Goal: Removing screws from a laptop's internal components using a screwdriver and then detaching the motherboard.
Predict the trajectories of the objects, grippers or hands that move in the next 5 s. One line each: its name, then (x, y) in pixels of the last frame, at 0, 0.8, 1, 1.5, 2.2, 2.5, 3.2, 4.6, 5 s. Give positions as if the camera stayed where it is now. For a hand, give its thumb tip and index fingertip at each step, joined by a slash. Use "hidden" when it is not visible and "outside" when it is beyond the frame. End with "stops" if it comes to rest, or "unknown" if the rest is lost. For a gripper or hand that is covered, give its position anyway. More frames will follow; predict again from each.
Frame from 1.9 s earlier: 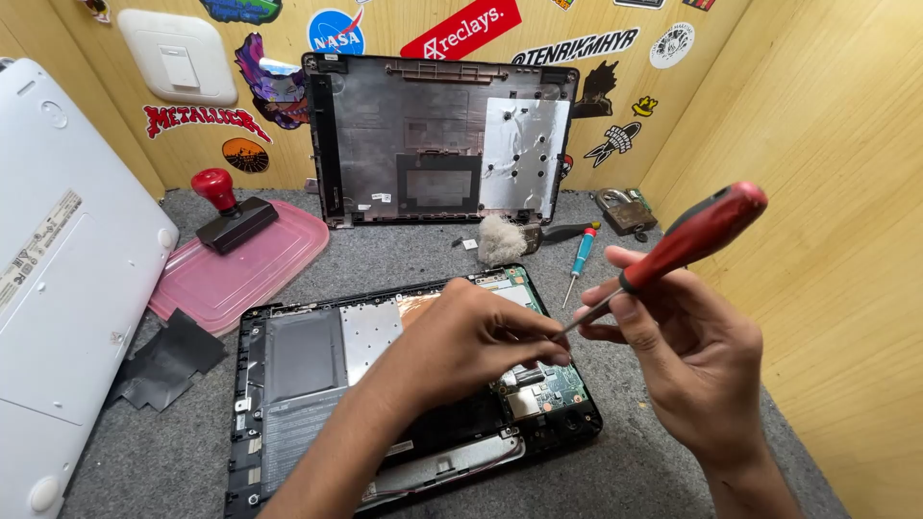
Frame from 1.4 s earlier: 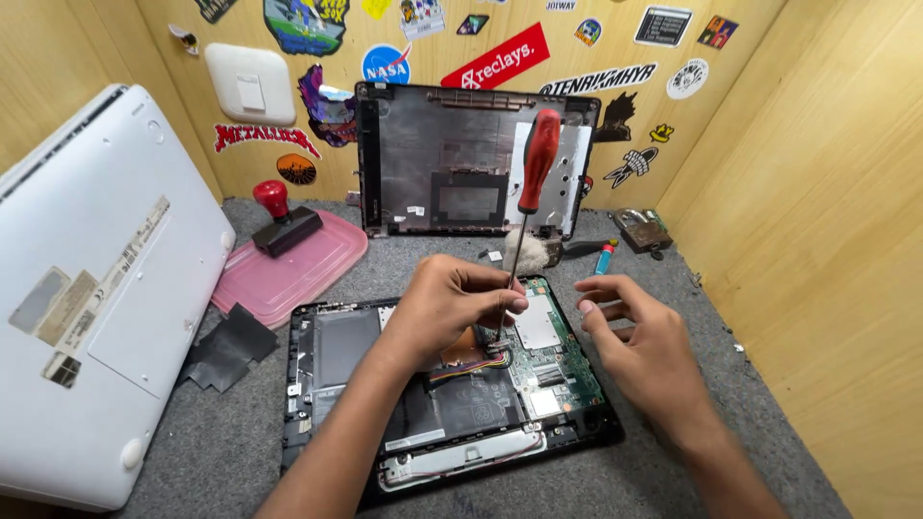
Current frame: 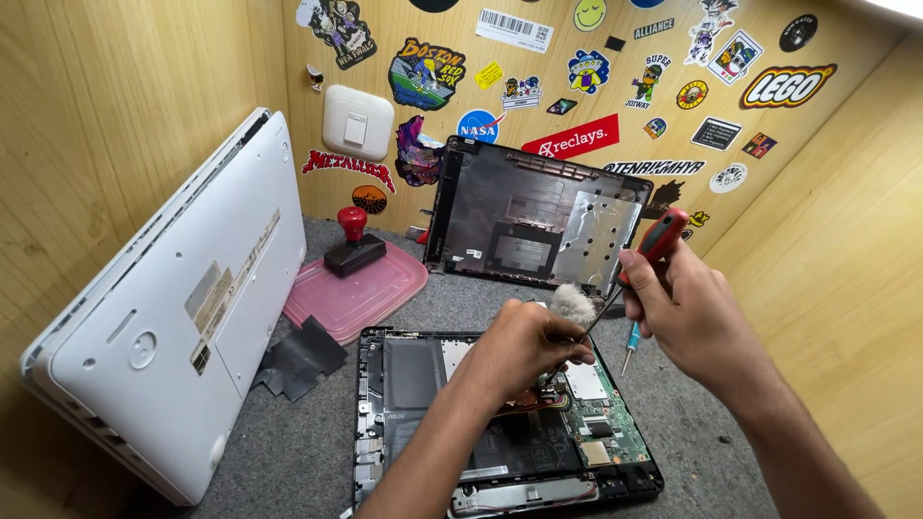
red-handled screwdriver: (625, 280) (616, 278) (623, 280) (633, 289) (613, 289) (613, 297) (582, 316) (601, 296) (585, 291)
left hand: (594, 359)/(591, 353) (622, 287)/(625, 298) (634, 290)/(644, 279) (597, 332)/(601, 337) (604, 322)/(600, 330) (605, 325)/(595, 338) (607, 332)/(610, 334) (684, 189)/(696, 229) (650, 203)/(670, 222)
right hand: (623, 256)/(635, 283) (627, 215)/(620, 246) (644, 216)/(642, 233) (681, 179)/(661, 182) (643, 215)/(671, 218) (633, 195)/(660, 237) (582, 188)/(614, 235) (650, 202)/(652, 258) (527, 285)/(558, 324)

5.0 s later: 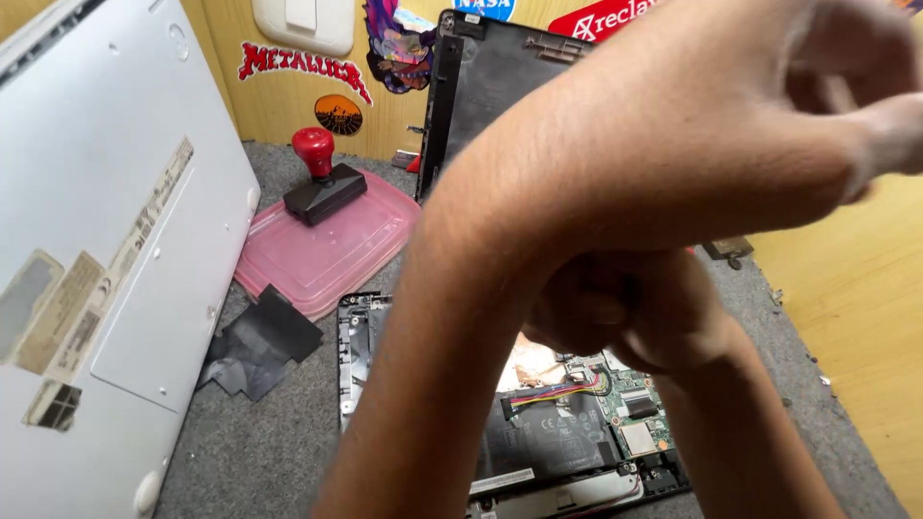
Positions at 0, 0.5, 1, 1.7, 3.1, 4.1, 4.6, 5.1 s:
red-handled screwdriver: (661, 265) (631, 258) (677, 253) (691, 251) (815, 339) (826, 326) (815, 312) (823, 285)
left hand: (861, 116)/(885, 156) (589, 212)/(647, 224) (655, 299)/(705, 282) (655, 315)/(667, 288) (754, 401)/(757, 370) (731, 376)/(737, 366) (714, 368)/(727, 365) (715, 361)/(693, 378)
right hand: (569, 260)/(617, 319) (672, 107)/(643, 150) (742, 128)/(743, 172) (680, 185)/(716, 220) (866, 327)/(864, 241) (867, 307)/(905, 270) (846, 284)/(861, 275) (914, 180)/(883, 257)

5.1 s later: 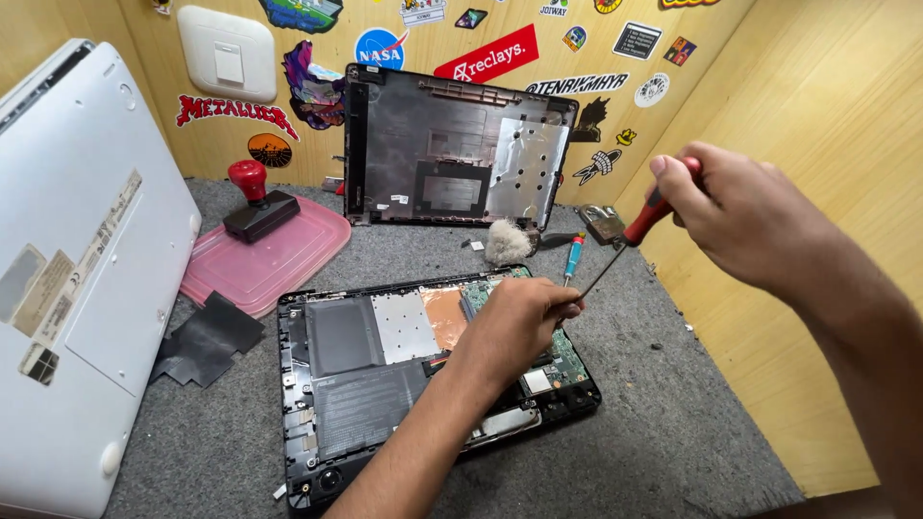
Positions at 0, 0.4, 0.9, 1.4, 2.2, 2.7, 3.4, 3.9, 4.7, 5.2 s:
red-handled screwdriver: (630, 239) (620, 244) (615, 243) (619, 242) (588, 247) (634, 250) (640, 256) (640, 254) (616, 248) (617, 251)
left hand: (578, 309)/(566, 324) (625, 266)/(631, 276) (616, 272)/(622, 261) (594, 276)/(621, 278) (590, 277)/(598, 283) (613, 301)/(612, 293) (605, 307)/(608, 300) (614, 300)/(613, 304) (618, 302)/(578, 294) (618, 299)/(579, 299)
right hand: (657, 161)/(661, 215) (651, 181)/(642, 203) (642, 178)/(640, 199) (599, 183)/(611, 212) (612, 112)/(645, 183) (673, 175)/(655, 175) (711, 221)/(662, 194) (685, 211)/(658, 160) (664, 208)/(645, 172) (642, 236)/(627, 159)

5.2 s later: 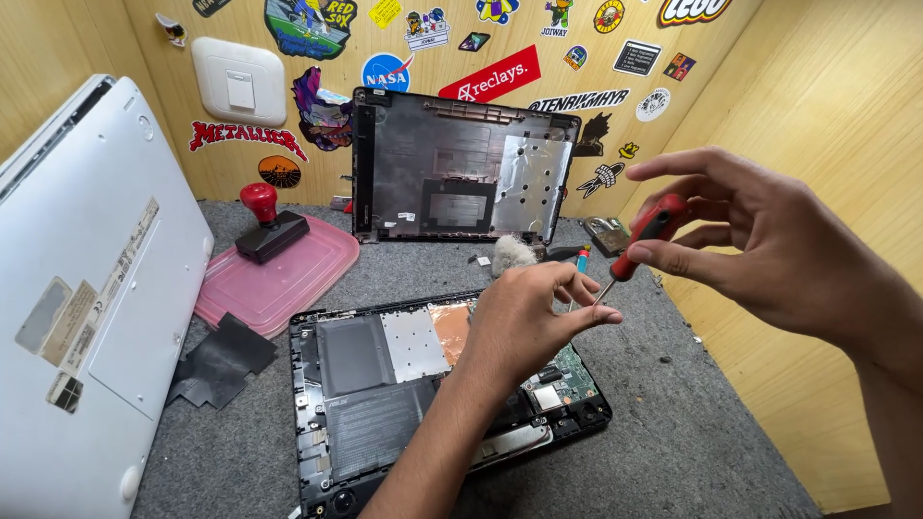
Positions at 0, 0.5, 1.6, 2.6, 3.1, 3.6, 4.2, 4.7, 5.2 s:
red-handled screwdriver: (620, 271) (684, 226) (737, 233) (673, 294) (672, 294) (668, 294) (674, 304) (682, 312) (690, 322)
left hand: (623, 318)/(584, 317) (586, 333)/(583, 296) (507, 257)/(514, 231) (640, 359)/(643, 355) (639, 360)/(641, 355) (637, 359)/(639, 357) (640, 364)/(644, 356) (645, 378)/(628, 372) (663, 370)/(654, 361)
right hand: (644, 257)/(627, 182) (729, 197)/(732, 118) (803, 182)/(814, 128) (701, 272)/(704, 194) (701, 270)/(698, 201) (693, 272)/(690, 203) (704, 246)/(695, 265) (726, 238)/(707, 272) (752, 273)/(720, 266)

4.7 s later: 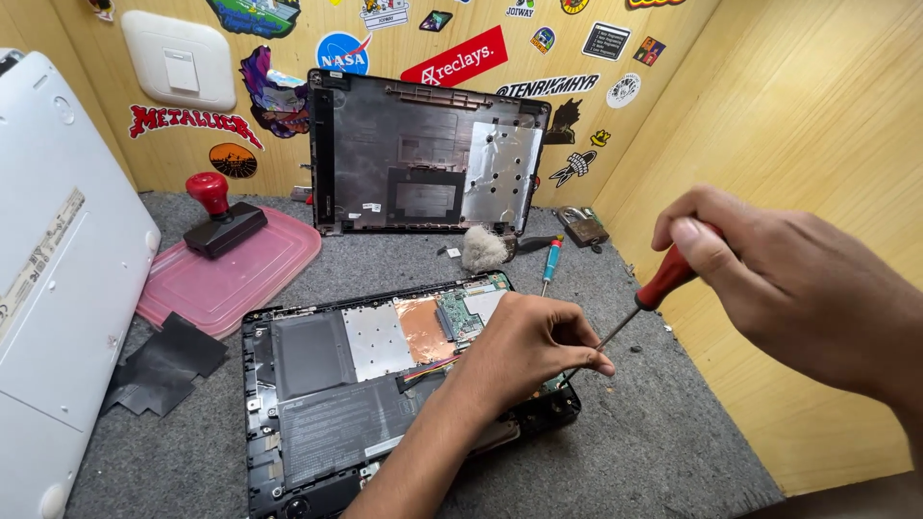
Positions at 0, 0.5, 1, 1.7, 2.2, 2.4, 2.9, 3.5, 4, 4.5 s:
red-handled screwdriver: (646, 300) (654, 310) (663, 314) (662, 304) (666, 305) (667, 306) (722, 256) (676, 291) (660, 291) (655, 289)
left hand: (610, 368)/(594, 361) (627, 359)/(618, 350) (631, 356)/(620, 349) (625, 346)/(630, 341) (625, 349)/(631, 338) (629, 355)/(623, 341) (572, 375)/(579, 349) (598, 377)/(600, 376) (594, 376)/(596, 372) (590, 374)/(593, 371)
right hand: (687, 223)/(670, 258) (713, 259)/(683, 252) (702, 267)/(689, 264) (753, 248)/(676, 246) (748, 260)/(668, 233) (697, 253)/(679, 230) (797, 212)/(798, 152) (730, 259)/(736, 201) (708, 266)/(718, 197) (699, 264)/(707, 195)

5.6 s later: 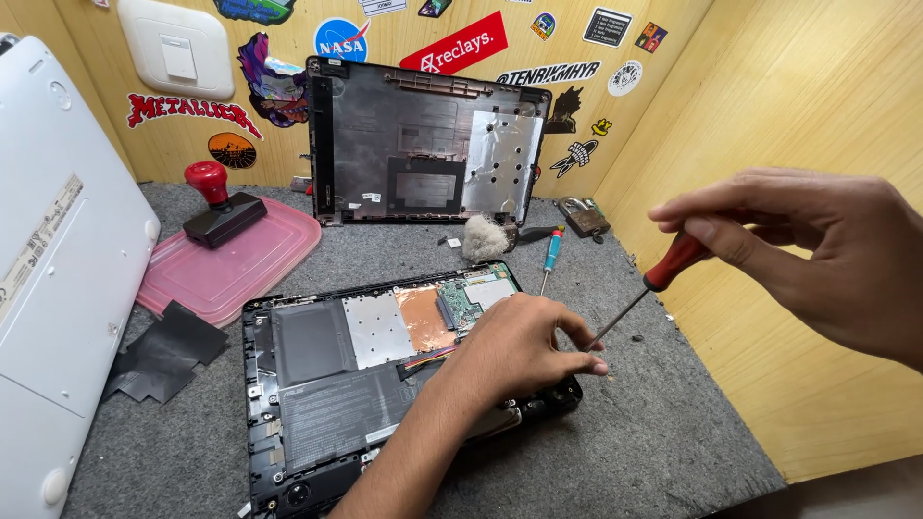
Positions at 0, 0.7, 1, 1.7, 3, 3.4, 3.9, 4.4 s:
red-handled screwdriver: (656, 280) (652, 284) (650, 282) (646, 275) (672, 269) (693, 254) (672, 260) (694, 266)
left hand: (607, 373)/(592, 353) (619, 349)/(607, 349) (625, 352)/(593, 346) (622, 336)/(614, 335) (366, 251)/(396, 208) (407, 293)/(388, 280) (399, 281)/(421, 282) (385, 277)/(409, 267)
right hand: (689, 225)/(660, 218) (699, 274)/(692, 181) (692, 254)/(675, 208) (679, 246)/(663, 213) (744, 238)/(745, 182) (769, 220)/(771, 165) (743, 227)/(746, 172) (771, 236)/(766, 183)

